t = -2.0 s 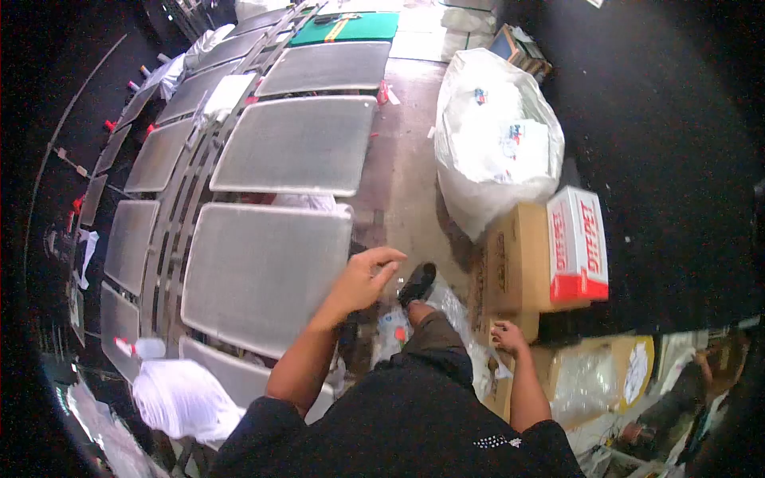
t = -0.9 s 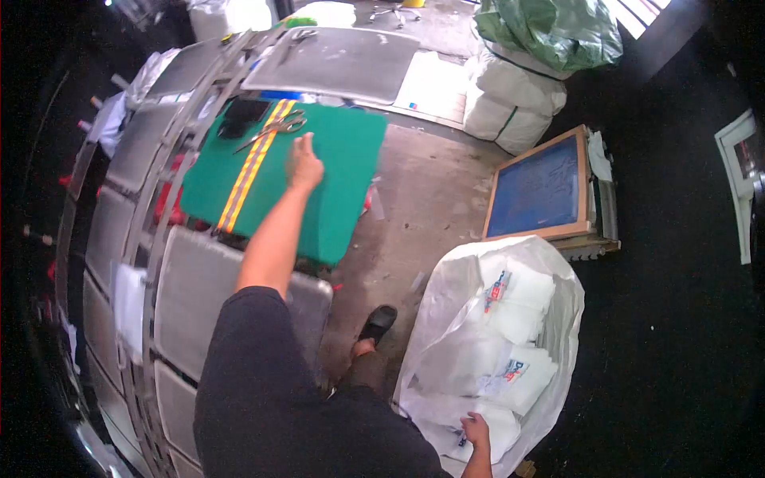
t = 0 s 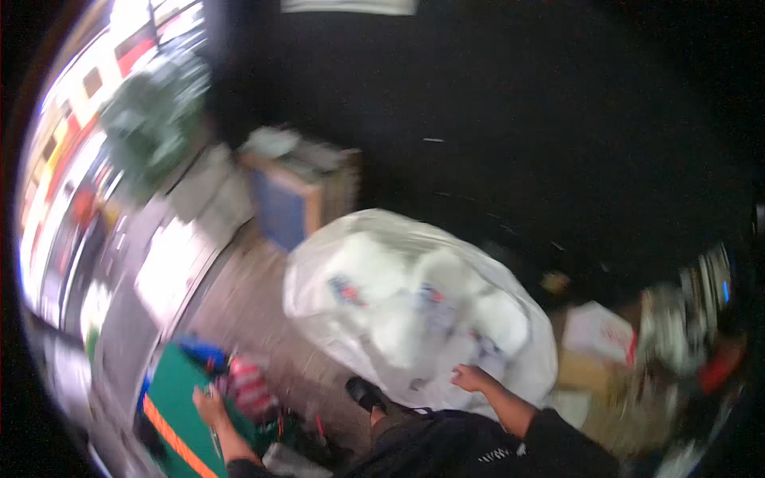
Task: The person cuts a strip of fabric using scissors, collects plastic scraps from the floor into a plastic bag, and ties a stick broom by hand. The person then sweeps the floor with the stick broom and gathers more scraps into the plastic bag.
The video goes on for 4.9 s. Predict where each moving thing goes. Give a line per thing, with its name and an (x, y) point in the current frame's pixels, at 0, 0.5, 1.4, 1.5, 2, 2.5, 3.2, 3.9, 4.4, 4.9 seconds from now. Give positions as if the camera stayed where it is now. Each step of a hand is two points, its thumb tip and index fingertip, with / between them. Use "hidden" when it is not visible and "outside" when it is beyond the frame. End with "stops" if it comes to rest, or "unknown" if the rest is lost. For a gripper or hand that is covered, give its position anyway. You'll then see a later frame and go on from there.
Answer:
metal scissors: (213, 430) outside (657, 424) (663, 424) (664, 430) (675, 432) (693, 428) (698, 416) (708, 387) (706, 357)
left hand: (210, 384)/(199, 385) (567, 383)/(558, 388) (669, 415)/(667, 415) (675, 417)/(672, 417) (671, 428)/(671, 427) (686, 424)/(685, 423) (686, 419)/(684, 418) (702, 402)/(701, 401) (704, 374)/(703, 373) (699, 332)/(696, 332)
right hand: (450, 378)/(454, 368) (568, 407)/(558, 405) (658, 430)/(653, 433) (663, 430)/(659, 432) (670, 428)/(667, 428) (680, 431)/(679, 432) (699, 425)/(696, 426) (703, 413)/(701, 415) (712, 386)/(711, 388) (712, 354)/(711, 355)

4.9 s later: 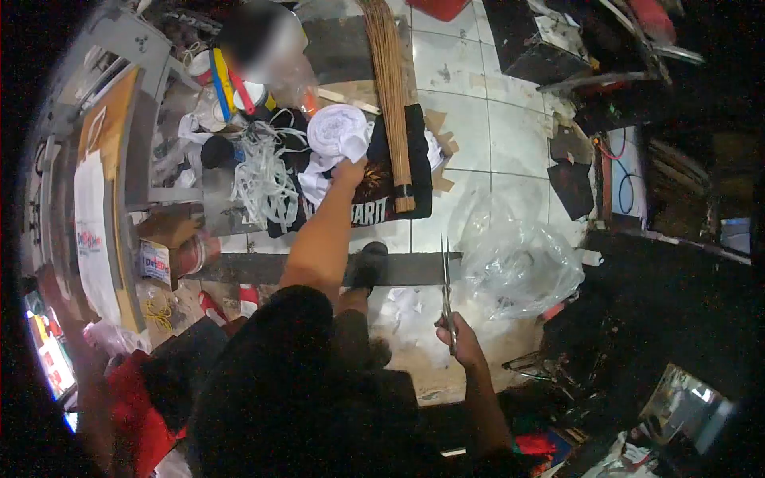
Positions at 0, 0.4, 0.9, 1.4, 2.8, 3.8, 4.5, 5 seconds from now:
metal scissors: (447, 301) (422, 233) (377, 214) (341, 190) (335, 161) (288, 131) (333, 134) (342, 144)
white fabric strip: (320, 177) (251, 173) (124, 235) (169, 434) (229, 414) (315, 354) (259, 316) (275, 321)
white fabric roll: (337, 129) (336, 98) (323, 7) outside (339, 134) stops
left hand: (366, 155)/(353, 157) (226, 72)/(227, 91) unknown
right hand: (434, 327)/(441, 323) (450, 249)/(424, 257) (408, 183)/(401, 238) (361, 163)/(356, 219) (365, 135)/(336, 186) (299, 139)/(313, 163) (327, 171)/(330, 154) (318, 369)/(320, 351)

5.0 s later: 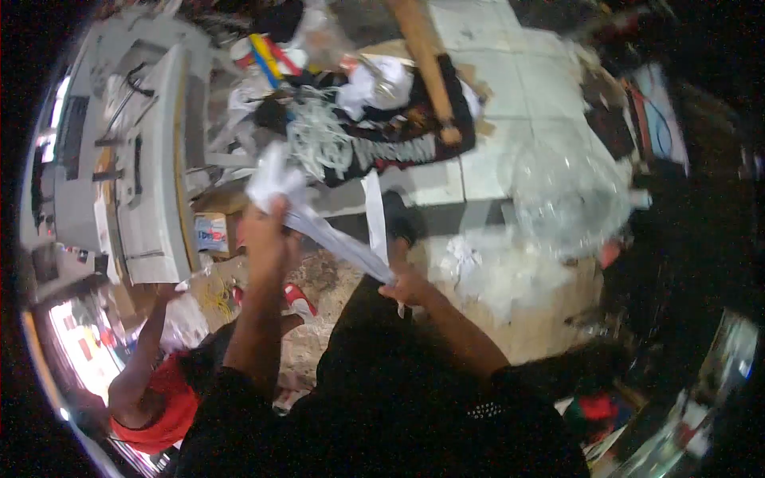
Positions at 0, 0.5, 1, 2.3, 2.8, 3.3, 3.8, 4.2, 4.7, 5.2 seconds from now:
white fabric strip: (335, 239) (447, 343) (474, 360) (554, 292) (538, 280) (521, 268) (519, 266) (520, 286) (502, 343) (571, 279)
large bunch of translucent plastic scraps: (502, 272) (502, 272) (502, 272) (502, 272) (509, 257) (512, 259) (512, 258) (515, 273) (519, 293) (567, 252)
left hand: (285, 196)/(281, 182) (387, 325)/(384, 309) (473, 356)/(470, 346) (456, 263)/(439, 264) (491, 261)/(475, 265) (503, 254)/(497, 252) (516, 257)/(515, 252) (518, 274)/(518, 269) (512, 310)/(510, 304) (572, 262)/(565, 251)
right hand: (378, 288)/(380, 270) (486, 367)/(483, 363) (488, 363)/(483, 359) (553, 292)/(554, 292) (540, 270)/(539, 269) (522, 258)/(519, 255) (520, 256)/(516, 253) (523, 277)/(517, 277) (505, 334)/(499, 326) (577, 264)/(568, 264)

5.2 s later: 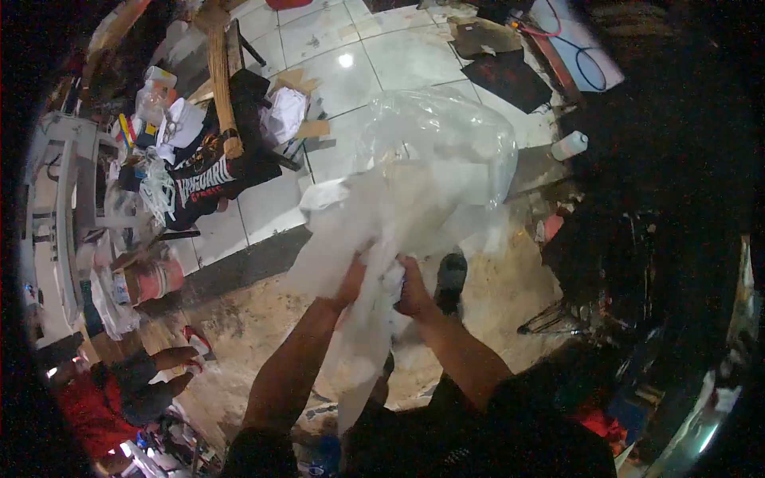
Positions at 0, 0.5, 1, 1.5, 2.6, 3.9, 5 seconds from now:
white fabric strip: (394, 281) (464, 224) (501, 193) hidden (483, 333) (543, 329) (533, 323)
large bunch of translucent plastic scraps: (382, 239) (451, 163) (446, 173) hidden hidden hidden hidden
large clear plastic bag: (448, 141) (448, 141) (447, 163) (457, 150) (439, 151) stops
left hand: (374, 251)/(373, 238) (433, 135)/(418, 142) (390, 158)/(379, 161) (358, 117)/(351, 121) (311, 461)/(309, 457) (348, 441)/(344, 431) (316, 367)/(313, 359)
right hand: (398, 254)/(381, 257) (469, 153)/(458, 154) (498, 171)/(496, 176) (532, 142)/(529, 138) (492, 313)/(497, 304) (544, 315)/(546, 306) (534, 315)/(546, 300)

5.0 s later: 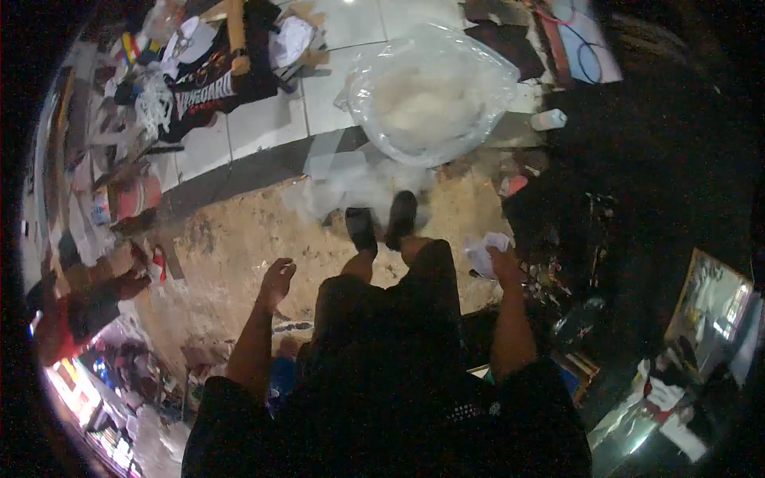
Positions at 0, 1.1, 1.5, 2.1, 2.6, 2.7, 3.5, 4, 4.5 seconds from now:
white fabric strip: (485, 255) (395, 231) (401, 211) (378, 215) (392, 194) (396, 189) (430, 140) (417, 231) (409, 186)
bunch of translucent plastic sheets: (359, 185) (368, 188) (369, 193) (378, 190) (371, 194) (370, 194) (433, 109) hidden hidden
left hand: (295, 265)/(291, 259) (327, 192)/(328, 179) (329, 185)/(309, 184) (372, 184)/(366, 178) (365, 207)/(361, 201) (362, 219)/(359, 213) (409, 122)/(401, 108) (367, 211)/(342, 205) (393, 222)/(382, 201)
right hand: (487, 246)/(499, 238) (394, 222)/(404, 217) (404, 187)/(419, 191) (374, 192)/(377, 192) (365, 219)/(363, 214) (362, 229)/(363, 221) (430, 125)/(442, 118) (416, 230)/(424, 226) (407, 165)/(417, 154)

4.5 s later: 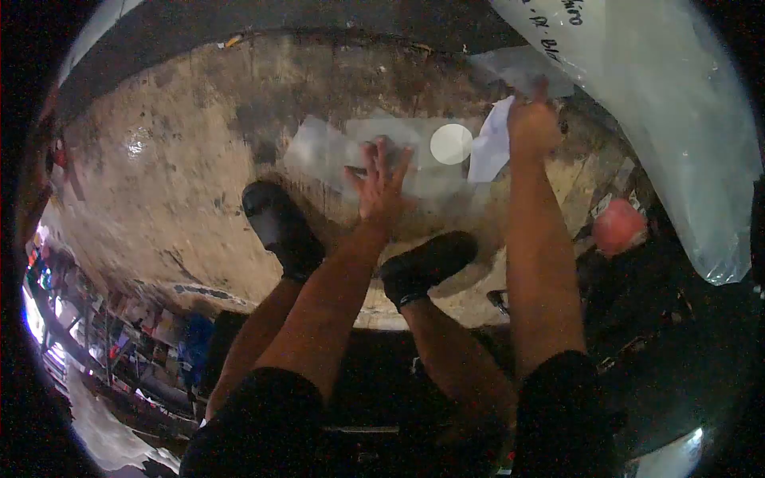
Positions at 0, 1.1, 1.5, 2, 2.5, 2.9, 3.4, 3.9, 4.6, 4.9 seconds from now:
white fabric strip: (491, 141) (721, 171) hidden (708, 232) (705, 207) (698, 204) (696, 208) (710, 189) hidden hidden
large clear plastic bag: (663, 108) (663, 108) (663, 108) (652, 54) (640, 50) (641, 45) (633, 54) (643, 45) hidden hidden

